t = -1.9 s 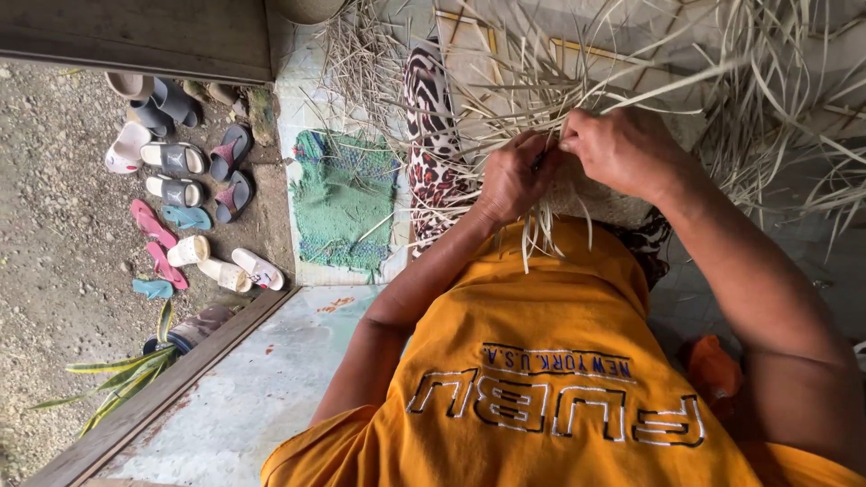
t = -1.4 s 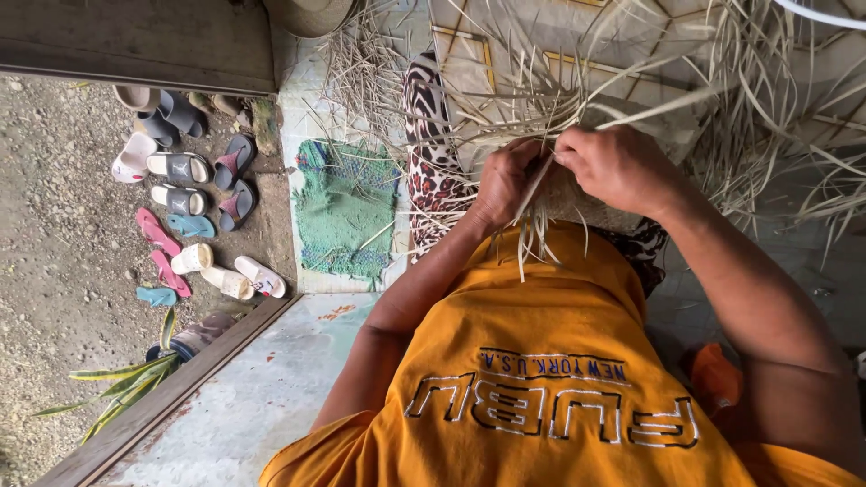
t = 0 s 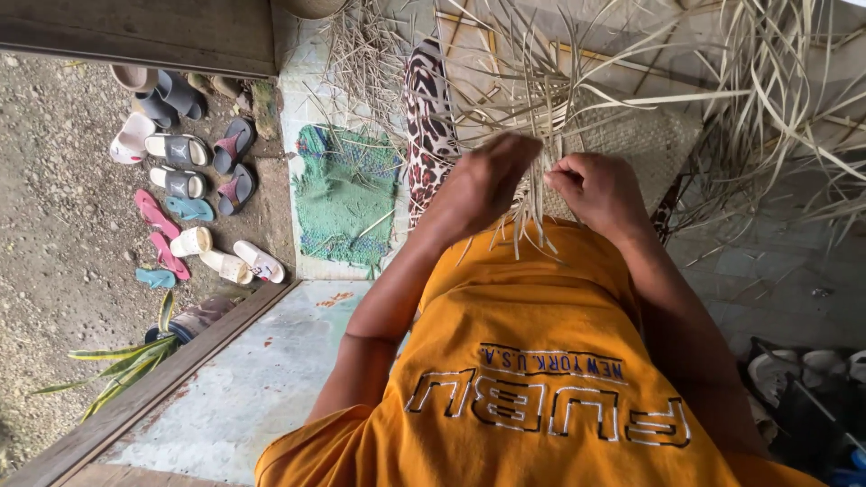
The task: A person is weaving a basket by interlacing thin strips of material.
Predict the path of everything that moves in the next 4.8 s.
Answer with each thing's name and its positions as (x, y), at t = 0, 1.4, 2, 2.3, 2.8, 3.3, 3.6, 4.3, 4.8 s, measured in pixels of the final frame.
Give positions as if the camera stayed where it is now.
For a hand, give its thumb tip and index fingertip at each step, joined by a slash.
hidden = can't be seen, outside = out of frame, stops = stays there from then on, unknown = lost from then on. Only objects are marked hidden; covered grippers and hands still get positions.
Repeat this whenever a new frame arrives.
partly woven straw basket: (595, 162) (577, 166) (573, 167) (574, 167) (577, 168) (577, 167) (576, 163) (582, 159) (582, 156)
right hand: (552, 179)/(557, 176) (557, 145)/(562, 140) (562, 146)/(568, 146) (559, 146)/(567, 146) (608, 104)/(614, 105) (548, 148)/(548, 134) (541, 139)/(538, 131) (537, 167)/(534, 151) (538, 140)/(539, 136)

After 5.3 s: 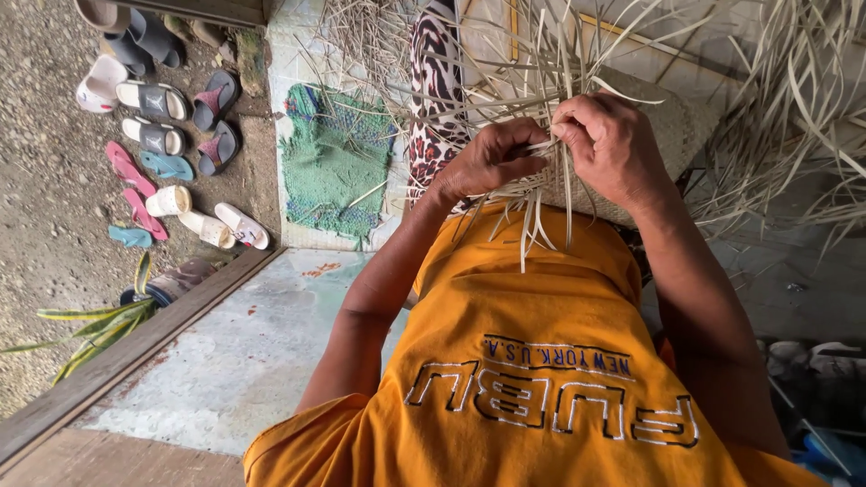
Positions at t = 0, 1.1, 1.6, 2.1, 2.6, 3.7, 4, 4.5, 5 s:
left hand: (538, 166)/(548, 155) (539, 160)/(542, 161) (540, 150)/(534, 156) (540, 144)/(541, 153) (536, 138)/(532, 156) (531, 149)/(533, 156) stops
right hand: (555, 125)/(558, 120) (561, 120)/(567, 130) (566, 109)/(549, 109) (551, 105)/(557, 116) (608, 39)/(605, 33) (576, 124)/(566, 118) (577, 128)/(574, 120) (557, 136)/(554, 126) (553, 129)/(552, 128)

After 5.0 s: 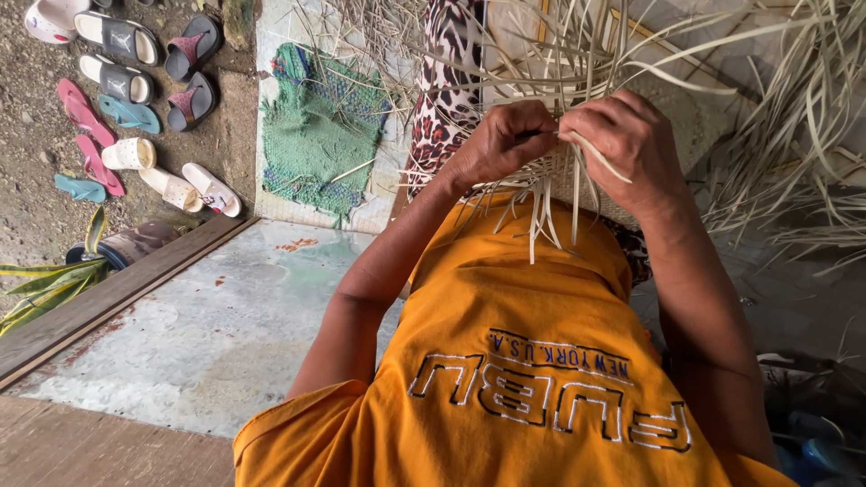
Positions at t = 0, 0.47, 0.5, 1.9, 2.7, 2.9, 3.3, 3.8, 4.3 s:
partly woven straw basket: (609, 154) (613, 156) (613, 156) (626, 150) (624, 162) (613, 163) (615, 168) (626, 153) (636, 154)
left hand: (553, 142)/(552, 149) (558, 143)/(554, 150) (558, 143)/(554, 150) (555, 147)/(554, 151) (543, 159)/(557, 154) (558, 153)/(567, 153) (556, 156)/(559, 165) (556, 155)/(578, 144) (566, 161)/(572, 169)
right hand: (570, 128)/(569, 128) (570, 110)/(595, 122) (571, 112)/(594, 120) (591, 111)/(582, 103) (590, 98)/(566, 101) (601, 112)/(585, 102) (593, 157)/(595, 124) (595, 127)/(599, 116) (608, 131)/(617, 125)

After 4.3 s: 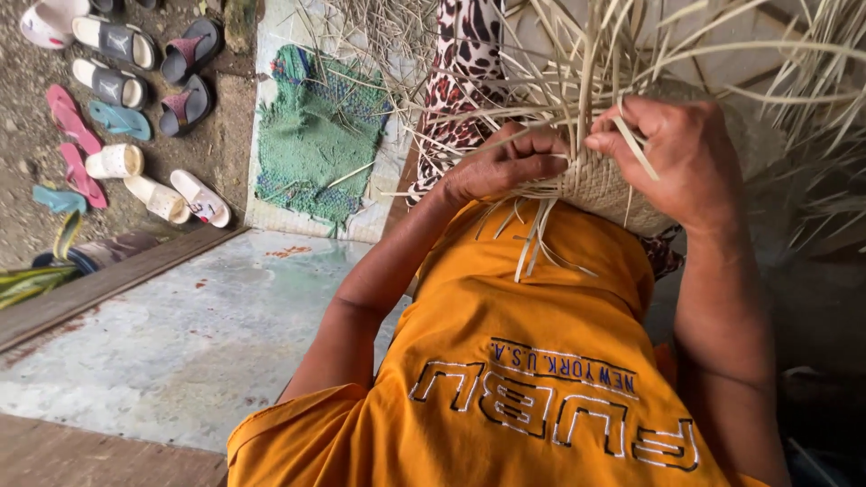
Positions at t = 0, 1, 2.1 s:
partly woven straw basket: (625, 160) (660, 150) (621, 151)
left hand: (558, 169)/(565, 177) (568, 169)/(579, 166) (562, 121)/(551, 134)
right hand: (597, 139)/(605, 133) (627, 122)/(629, 131) (590, 78)/(604, 75)

